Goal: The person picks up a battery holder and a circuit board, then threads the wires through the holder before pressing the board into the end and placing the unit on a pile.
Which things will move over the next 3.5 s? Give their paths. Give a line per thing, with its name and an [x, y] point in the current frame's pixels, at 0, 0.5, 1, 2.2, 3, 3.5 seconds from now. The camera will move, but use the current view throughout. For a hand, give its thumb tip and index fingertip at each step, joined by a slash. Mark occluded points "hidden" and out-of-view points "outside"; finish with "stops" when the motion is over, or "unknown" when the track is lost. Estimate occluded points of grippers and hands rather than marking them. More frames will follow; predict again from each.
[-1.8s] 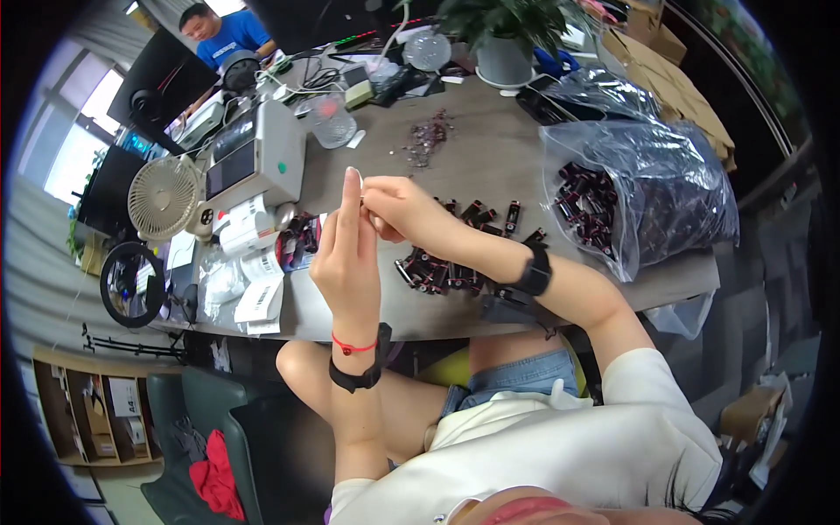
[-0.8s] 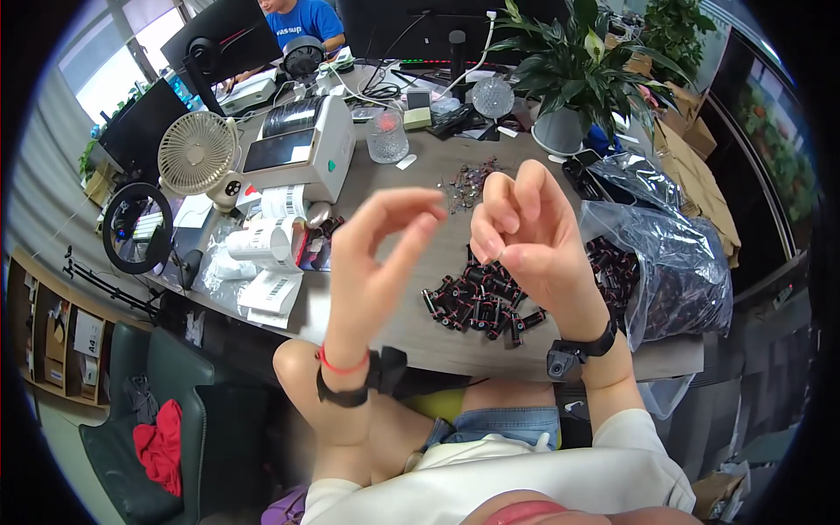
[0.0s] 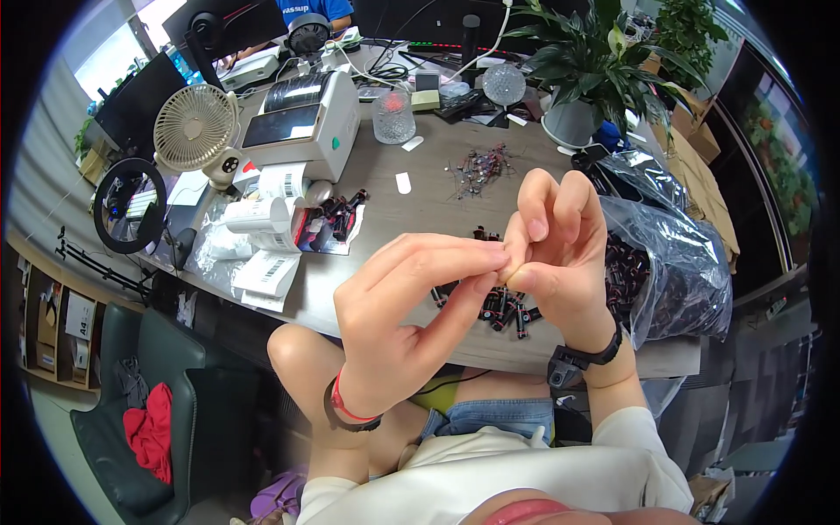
black battery holder with red trim: [479, 234] [479, 234] [479, 234] [479, 234] [421, 199] [376, 182]
left hand: [479, 274]/[491, 251] [456, 257]/[469, 246] [440, 235]/[444, 223] [365, 217]/[390, 221] [430, 204]/[428, 176] [383, 181]/[384, 161]
right hand: [508, 283]/[570, 233] [501, 259]/[553, 246] [514, 253]/[567, 243] [494, 212]/[500, 206] [452, 175]/[454, 171] [492, 159]/[491, 154]

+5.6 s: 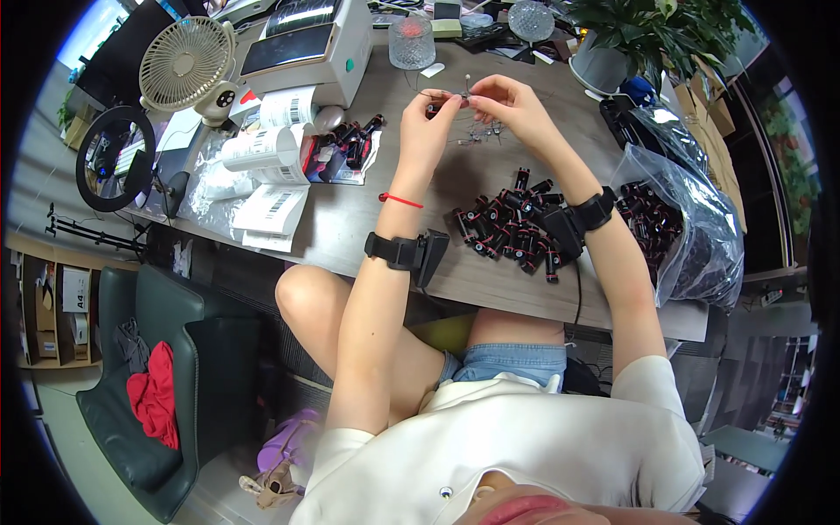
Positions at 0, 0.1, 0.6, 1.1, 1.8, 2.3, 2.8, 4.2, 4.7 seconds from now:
black battery holder with red trim: [433, 109] [434, 109] [442, 113] [414, 112] [440, 127] [419, 127] [471, 118] [544, 186] [553, 191]
small circuit board with wires: [467, 98] [470, 99] [483, 102] [504, 117] [533, 90] [548, 84] [544, 112] [579, 186] [582, 195]
small circuit board with wires: [459, 101] [462, 100] [471, 99] [443, 95] [455, 127] [442, 134] hidden [461, 143] [461, 143]
left hand: [457, 99]/[454, 101] [459, 100]/[456, 102] [472, 103]/[460, 96] [444, 101]/[424, 88] [458, 132]/[436, 107] [442, 135]/[430, 126] [492, 136]/[500, 98] [532, 206]/[562, 152] [543, 216]/[571, 161]
right hand: [475, 99]/[474, 93] [477, 103]/[475, 97] [481, 109]/[485, 101] [503, 133]/[498, 123] [537, 95]/[526, 88] [548, 93]/[535, 81] [550, 121]/[536, 103] [581, 207]/[592, 181] [585, 211]/[593, 188]

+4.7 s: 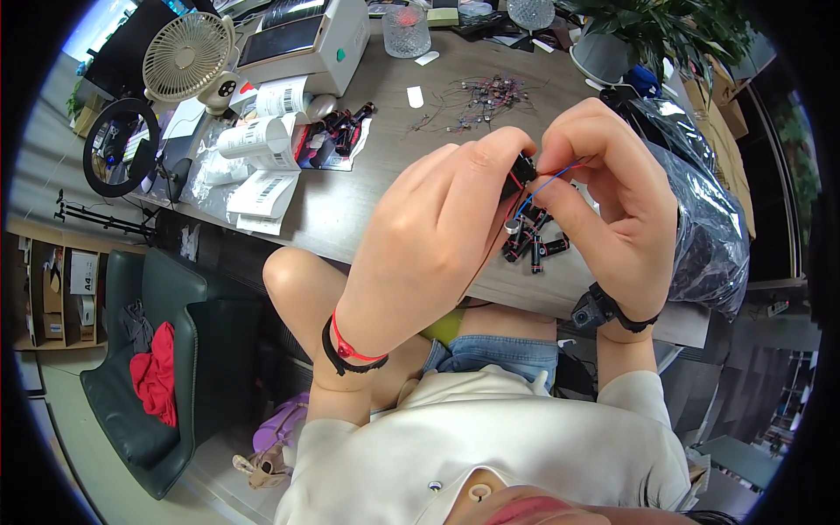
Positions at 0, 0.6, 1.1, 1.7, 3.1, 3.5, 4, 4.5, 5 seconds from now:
black battery holder with red trim: [517, 175] [501, 160] [495, 160] [482, 158] [503, 130] [497, 137] [484, 133] [474, 133] [472, 135]
small circuit board with wires: [537, 176] [520, 160] [513, 156] [502, 149] [507, 118] [529, 117] [522, 112] [526, 119] [517, 119]
left hand: [500, 200]/[519, 138] [503, 176]/[505, 130] [516, 180]/[511, 161] [503, 172]/[501, 149] [493, 123]/[515, 112] [507, 147]/[492, 105] [491, 139]/[484, 97] [495, 152]/[484, 107] [471, 147]/[476, 110]
right hand: [543, 193]/[547, 167] [528, 165]/[538, 132] [534, 163]/[531, 144] [528, 167]/[529, 150] [513, 137]/[531, 111] [535, 148]/[541, 142] [537, 146]/[579, 127] [544, 133]/[550, 120] [530, 144]/[528, 128]

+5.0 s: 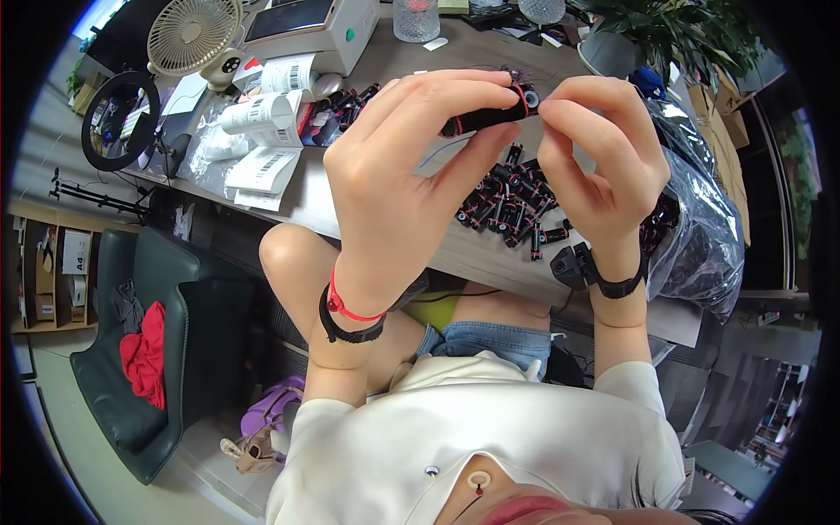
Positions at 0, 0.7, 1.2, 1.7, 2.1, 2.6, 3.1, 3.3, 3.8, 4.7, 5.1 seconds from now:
black battery holder with red trim: [490, 113] [490, 113] [492, 117] [490, 96] [482, 115] [486, 100] [477, 80] [493, 92] [493, 95] [521, 118] [525, 142]
small circuit board with wires: [534, 101] [526, 102] [526, 117] [534, 102] [518, 118] [529, 94] [520, 71] [537, 84] [537, 95] [542, 116] [551, 143]
left hand: [486, 125]/[496, 88] [481, 122]/[491, 95] [477, 131]/[489, 113] [439, 98]/[439, 78] [463, 118]/[469, 107] [483, 113]/[495, 84] [474, 94]/[480, 70] [491, 108]/[497, 80] [463, 114]/[482, 95] [473, 139]/[491, 113] [482, 151]/[496, 134]
right hand: [544, 127]/[545, 110] [532, 125]/[536, 102] [524, 139]/[518, 93] [521, 128]/[522, 89] [517, 135]/[513, 97] [524, 119]/[517, 83] [525, 151]/[521, 133] [596, 120]/[603, 96] [560, 111]/[557, 95] [558, 129]/[552, 111] [549, 167]/[535, 118]

